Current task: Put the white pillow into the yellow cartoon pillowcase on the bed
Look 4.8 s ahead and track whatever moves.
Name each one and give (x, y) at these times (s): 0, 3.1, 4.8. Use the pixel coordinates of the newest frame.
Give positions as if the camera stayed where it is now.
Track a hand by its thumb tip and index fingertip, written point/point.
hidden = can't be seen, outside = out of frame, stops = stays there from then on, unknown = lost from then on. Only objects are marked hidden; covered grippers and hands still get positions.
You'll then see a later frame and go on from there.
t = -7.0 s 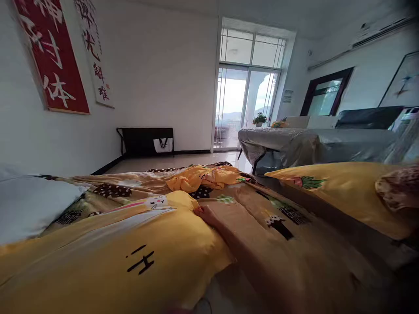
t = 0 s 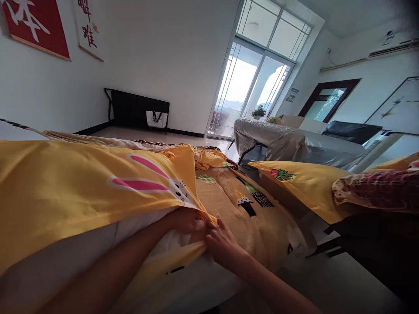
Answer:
yellow cartoon rabbit pillowcase: (118, 196) (130, 196) (129, 198)
white pillow: (82, 257) (107, 249) (102, 252)
right hand: (207, 244)/(207, 244) (208, 231)/(206, 230) (200, 225)/(198, 223)

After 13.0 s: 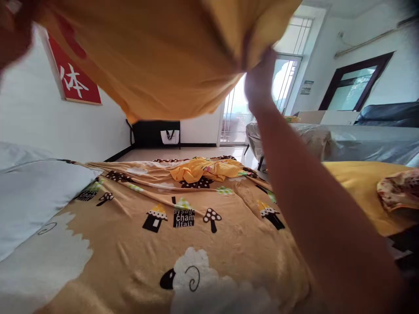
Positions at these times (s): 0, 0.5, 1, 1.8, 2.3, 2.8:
yellow cartoon rabbit pillowcase: (164, 52) (156, 195) (156, 204) (154, 204) (154, 200) (156, 199)
right hand: (239, 51)/(217, 62) (201, 197)/(201, 198) (209, 205)/(208, 208) (206, 210)/(204, 204) (207, 214)/(205, 208) (205, 218)/(206, 214)

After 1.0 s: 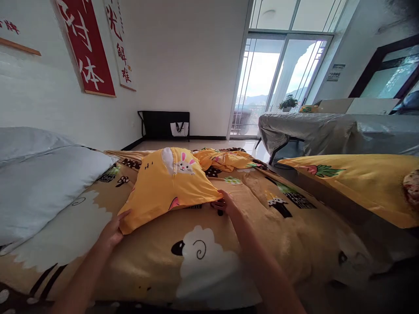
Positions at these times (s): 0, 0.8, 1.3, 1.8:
left hand: (135, 211)/(135, 207) (149, 214)/(152, 211) (152, 197)/(149, 194) unknown
right hand: (216, 192)/(215, 194) (213, 195)/(211, 190) (214, 199)/(212, 194) (212, 203)/(213, 199)

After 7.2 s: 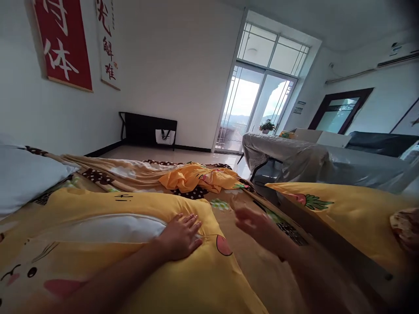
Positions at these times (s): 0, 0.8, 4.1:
yellow cartoon rabbit pillowcase: (124, 253) (142, 226) (136, 215)
white pillow: (108, 230) (125, 229) hidden
left hand: (203, 241)/(203, 224) (208, 224)/(195, 231) unknown

